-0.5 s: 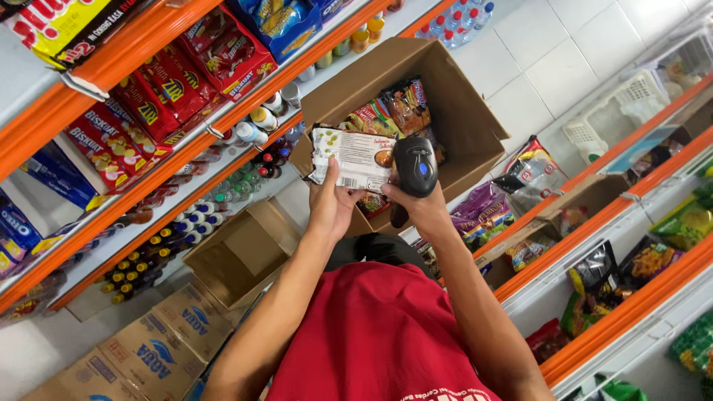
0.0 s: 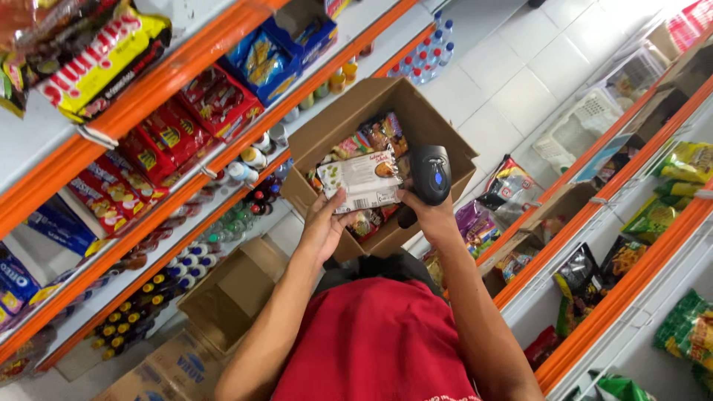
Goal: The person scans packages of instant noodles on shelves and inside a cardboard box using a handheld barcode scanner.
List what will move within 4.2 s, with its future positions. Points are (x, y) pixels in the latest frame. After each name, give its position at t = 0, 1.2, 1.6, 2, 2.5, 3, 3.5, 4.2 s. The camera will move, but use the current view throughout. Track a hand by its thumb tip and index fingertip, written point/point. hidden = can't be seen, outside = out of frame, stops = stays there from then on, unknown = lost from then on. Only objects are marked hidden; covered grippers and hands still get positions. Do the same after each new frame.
black handheld barcode scanner: (431, 175) (401, 197) (410, 194) (430, 192) (441, 162) (465, 130) (546, 58) (680, 9)
black Indomie noodle packet with white back: (360, 182) (371, 143) (360, 146) (353, 157) (399, 184) (427, 175) (481, 112) (596, 37)
left hand: (338, 193)/(343, 188) (359, 163)/(357, 153) (348, 165)/(347, 156) (348, 172)/(342, 161) (404, 223)/(413, 200) (410, 162)/(393, 157) (442, 131)/(435, 130) (552, 40)/(563, 45)
right hand: (399, 194)/(408, 185) (385, 220)/(393, 211) (392, 214)/(393, 207) (413, 199)/(413, 190) (416, 186)/(421, 165) (456, 156)/(451, 140) (520, 95)/(521, 69) (649, 28)/(654, 11)

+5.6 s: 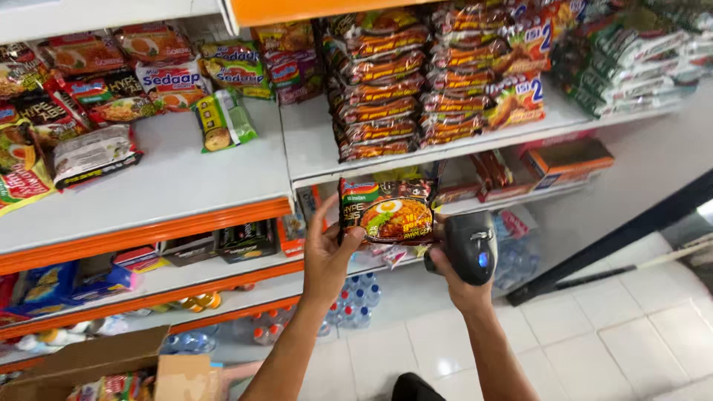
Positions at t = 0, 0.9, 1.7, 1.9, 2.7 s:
black handheld barcode scanner: (470, 247) outside outside outside (381, 161)
black Indomie noodle packet with white back: (388, 211) outside outside outside hidden
left hand: (360, 231)/(339, 197) outside outside outside (350, 193)/(351, 190)
right hand: (438, 249)/(453, 220) outside outside outside (387, 178)/(373, 152)

